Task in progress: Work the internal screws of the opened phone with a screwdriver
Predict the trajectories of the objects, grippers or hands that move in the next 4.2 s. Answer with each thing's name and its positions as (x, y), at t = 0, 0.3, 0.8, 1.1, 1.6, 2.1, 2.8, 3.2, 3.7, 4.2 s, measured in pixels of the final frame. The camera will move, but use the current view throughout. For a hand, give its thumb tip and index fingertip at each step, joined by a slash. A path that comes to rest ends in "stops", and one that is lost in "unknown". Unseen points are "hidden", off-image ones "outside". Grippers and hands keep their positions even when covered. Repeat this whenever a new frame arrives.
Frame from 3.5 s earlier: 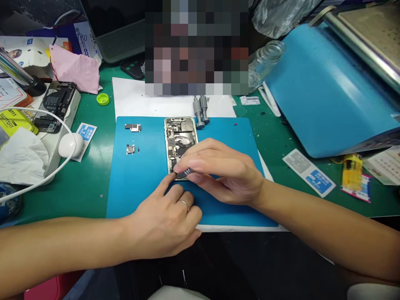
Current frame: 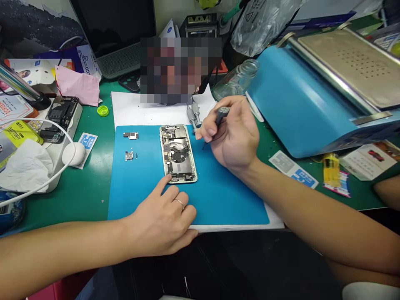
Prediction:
gray precision screwdriver: (216, 122) (213, 125) (220, 140) (219, 149) (219, 155) (214, 124) (209, 128) (206, 147) (194, 159) (191, 162)
right hand: (242, 98)/(222, 110) (235, 103)/(204, 133) (240, 117)/(212, 153) (231, 133)/(215, 163) (228, 143)/(214, 170) (202, 132)/(209, 110) (200, 138)/(203, 117) (193, 160)/(219, 127) (186, 170)/(194, 148) (188, 169)/(192, 146)

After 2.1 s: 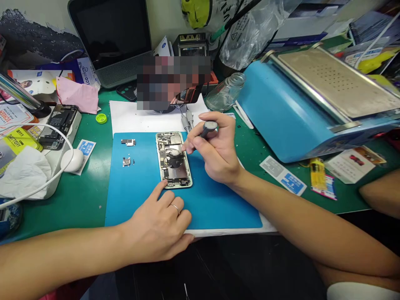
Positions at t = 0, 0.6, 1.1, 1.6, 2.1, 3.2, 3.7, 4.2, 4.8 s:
gray precision screwdriver: (205, 133) (201, 137) (198, 155) (187, 166) (185, 168) stops
right hand: (194, 140)/(200, 121) (193, 146)/(195, 127) (187, 166)/(207, 138) (181, 176)/(186, 156) (183, 175)/(184, 154) (186, 173)/(185, 158) (183, 175)/(190, 156) (181, 178)/(185, 162) (182, 176)/(180, 164)

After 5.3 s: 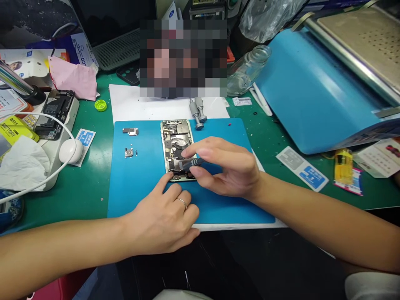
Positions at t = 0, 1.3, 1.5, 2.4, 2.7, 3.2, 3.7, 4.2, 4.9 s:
gray precision screwdriver: (193, 163) (191, 163) (191, 162) (193, 159) (193, 158) (199, 155) (197, 155) (197, 153) (198, 162)
right hand: (191, 166)/(193, 156) (183, 172)/(192, 157) (190, 165)/(190, 156) (189, 168)/(189, 149) (188, 168)/(196, 141) (190, 165)/(208, 143) (187, 166)/(202, 137) (189, 164)/(201, 137) (188, 174)/(198, 152)

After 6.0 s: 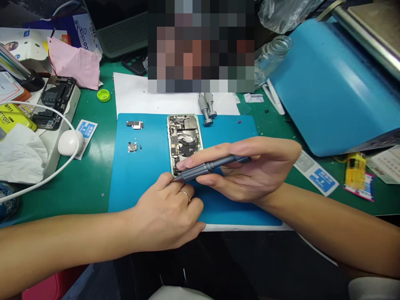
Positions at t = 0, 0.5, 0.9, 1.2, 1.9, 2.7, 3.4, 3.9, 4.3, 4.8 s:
gray precision screwdriver: (209, 167) (214, 164) (214, 163) (217, 162) (218, 156) (239, 127) (240, 119) (214, 143) (202, 156) (196, 156)
left hand: (205, 220)/(187, 210) (208, 221)/(186, 208) (207, 220)/(186, 206) (208, 219)/(186, 206) (205, 217)/(187, 204) (195, 171)/(181, 182) (157, 142)/(171, 149) (202, 219)/(201, 198) (197, 236)/(200, 196) (192, 218)/(200, 194)
right hand: (194, 182)/(220, 157) (197, 179)/(239, 153) (196, 178)/(241, 148) (197, 177)/(247, 141) (199, 172)/(247, 138) (215, 137)/(270, 109) (218, 128)/(264, 99) (198, 154)/(236, 123) (190, 167)/(217, 143) (188, 166)/(209, 142)

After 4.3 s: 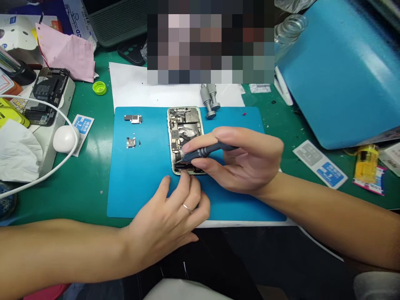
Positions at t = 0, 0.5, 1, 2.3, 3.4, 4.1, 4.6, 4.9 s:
gray precision screwdriver: (205, 151) (198, 151) (190, 158) (189, 153) (187, 156) (190, 152) (194, 148) (206, 138)
left hand: (198, 232)/(201, 192) (193, 215)/(201, 190) (192, 217)/(203, 191) (195, 220)/(204, 192) (204, 224)/(209, 199) (172, 170)/(172, 168) (169, 167)/(174, 165) (167, 168)/(174, 163)
right hand: (191, 163)/(223, 135) (188, 161)/(213, 134) (188, 168)/(204, 149) (185, 158)/(188, 140) (186, 165)/(192, 142) (183, 163)/(195, 139) (190, 160)/(215, 123) (196, 150)/(232, 106)

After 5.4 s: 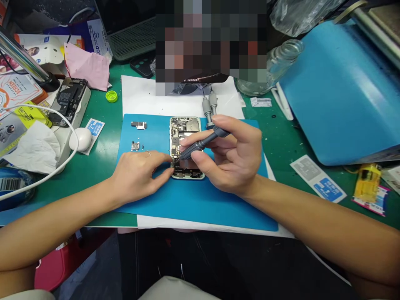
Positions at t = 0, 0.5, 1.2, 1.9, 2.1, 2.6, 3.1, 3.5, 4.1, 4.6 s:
gray precision screwdriver: (200, 145) (190, 153) (183, 157) (184, 156) (186, 156) (186, 156) (182, 161) (179, 163) (180, 161) (185, 158)
left hand: (170, 167)/(170, 163) (168, 167)/(171, 163) (171, 169)/(171, 170) (174, 172)/(174, 165) (173, 172)/(175, 165) (173, 173)/(175, 164) (173, 167)/(174, 169) (173, 171)/(170, 172) (170, 170)/(173, 164) (160, 162)/(164, 160)
right hand: (194, 155)/(217, 121) (188, 163)/(198, 136) (180, 167)/(184, 143) (181, 166)/(192, 139) (183, 165)/(194, 139) (183, 165)/(195, 140) (178, 175)/(180, 155) (178, 170)/(182, 155) (180, 167)/(183, 152) (186, 165)/(187, 147)

